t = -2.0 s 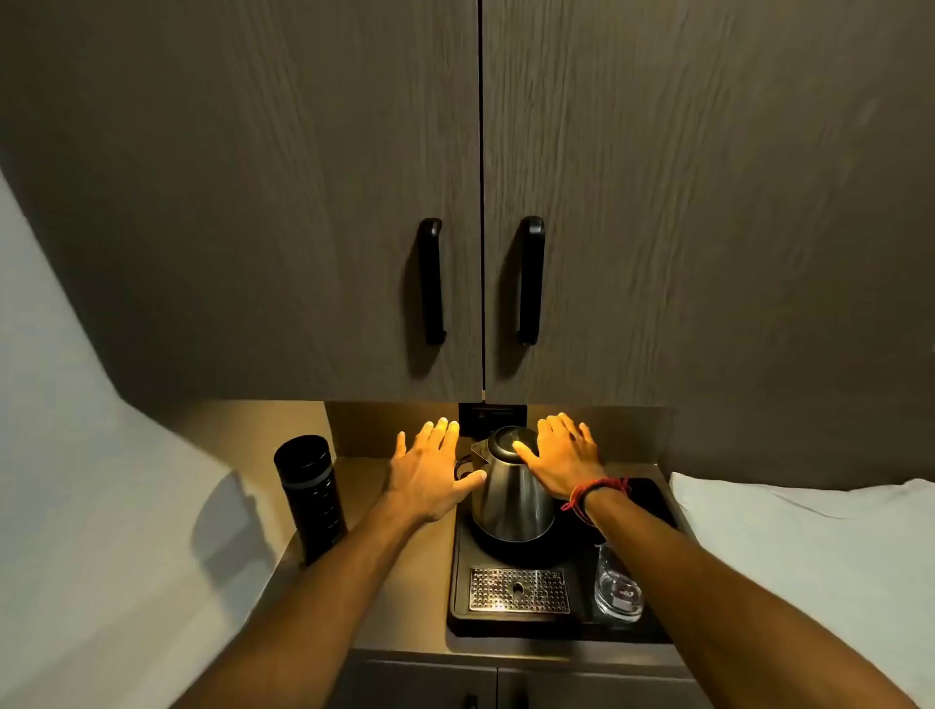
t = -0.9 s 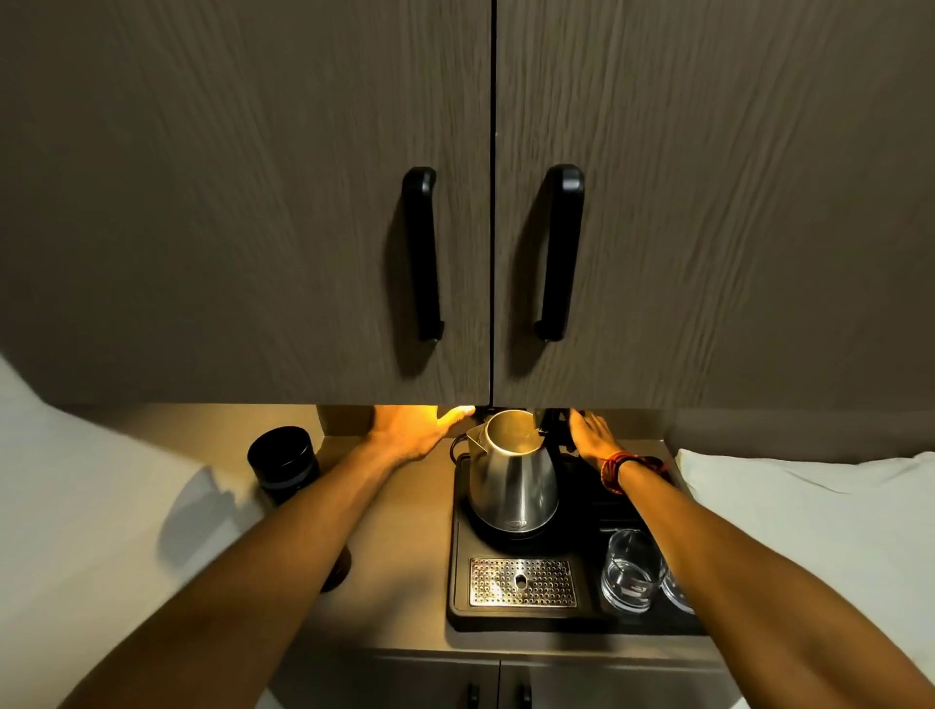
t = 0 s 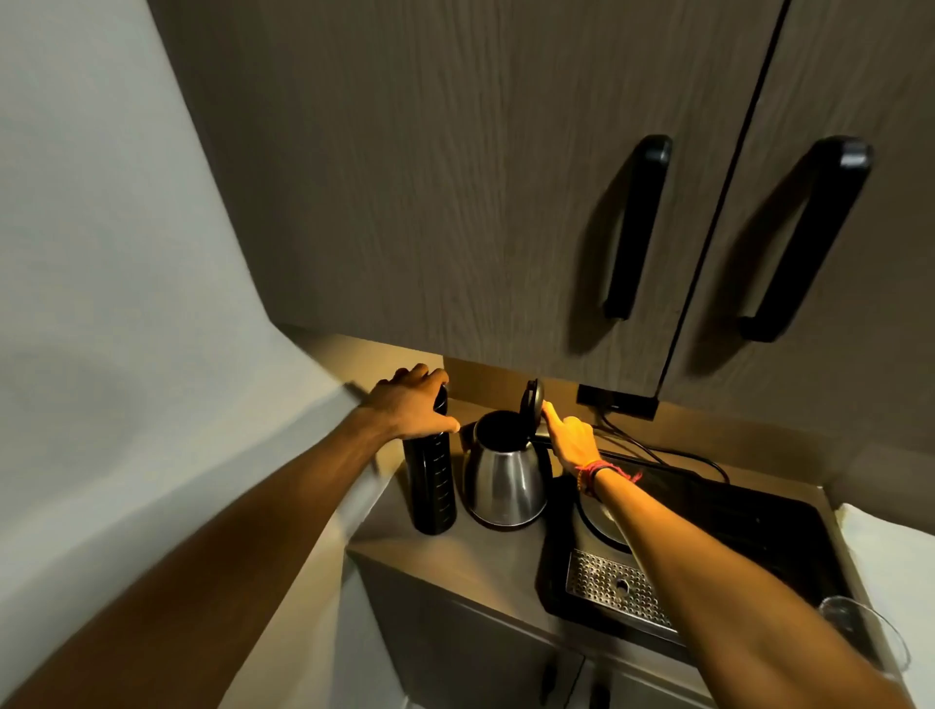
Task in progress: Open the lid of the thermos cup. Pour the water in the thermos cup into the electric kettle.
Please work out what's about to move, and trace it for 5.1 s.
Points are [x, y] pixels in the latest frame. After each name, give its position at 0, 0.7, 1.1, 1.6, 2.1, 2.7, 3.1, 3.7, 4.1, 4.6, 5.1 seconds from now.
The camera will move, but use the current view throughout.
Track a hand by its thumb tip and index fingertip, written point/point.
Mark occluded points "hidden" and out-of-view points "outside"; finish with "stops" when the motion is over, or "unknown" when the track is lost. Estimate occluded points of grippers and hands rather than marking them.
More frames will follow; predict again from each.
stainless steel electric kettle: [526, 463] [495, 475] stops
round black thermos lid: [428, 393] [456, 387] [494, 559] stops
left hand: [451, 426]/[441, 384] [492, 421]/[466, 382] [504, 580]/[493, 528] [483, 431]/[444, 390] [455, 460]/[419, 425] [462, 471]/[434, 426] [458, 461]/[433, 416] [454, 459]/[436, 411] [451, 458]/[437, 410] [452, 455]/[437, 407] [462, 454]/[440, 408]

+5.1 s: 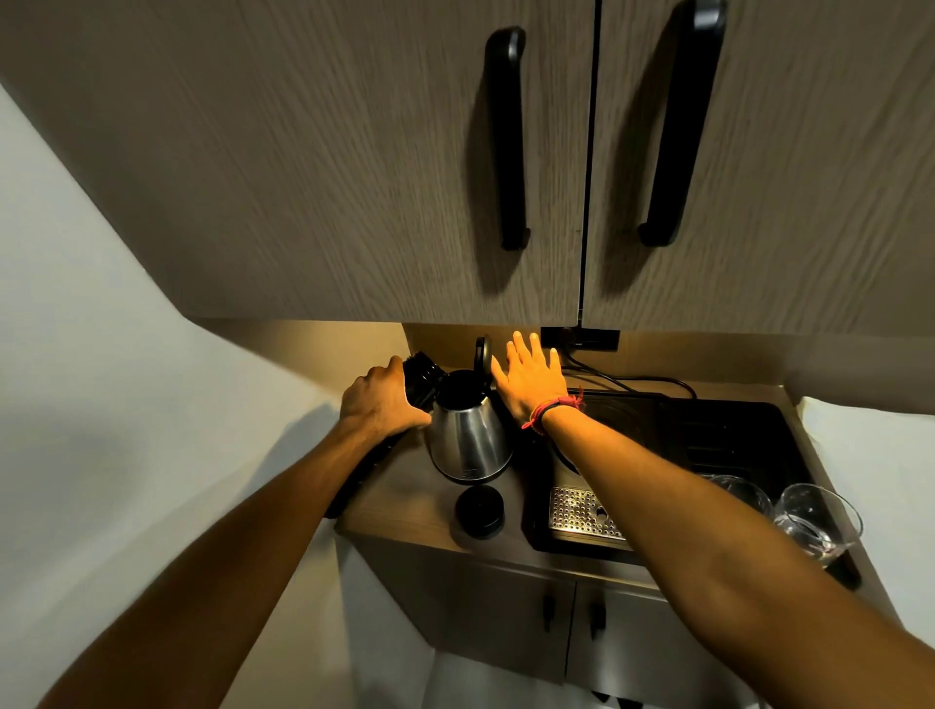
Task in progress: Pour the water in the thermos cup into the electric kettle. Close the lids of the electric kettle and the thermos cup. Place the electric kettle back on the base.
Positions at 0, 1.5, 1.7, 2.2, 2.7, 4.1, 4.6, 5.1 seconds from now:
stainless steel electric kettle: [469, 431] [470, 431] [461, 429] [461, 429] [461, 429] [506, 391] [604, 406] [609, 415]
round black thermos lid: [479, 510] [479, 510] [479, 510] [449, 462] [353, 372] stops
left hand: [427, 417]/[398, 376] [468, 445]/[443, 371] [456, 447]/[429, 380] [412, 503]/[388, 476] [382, 447]/[347, 426] [529, 391]/[486, 334] [637, 401]/[590, 341] [638, 409]/[592, 341]
right hand: [497, 368]/[511, 344] [466, 394]/[468, 367] [468, 431]/[471, 407] [429, 485]/[420, 433] [338, 402]/[335, 355] [571, 361]/[569, 372] [675, 372]/[655, 355] [674, 385]/[668, 356]

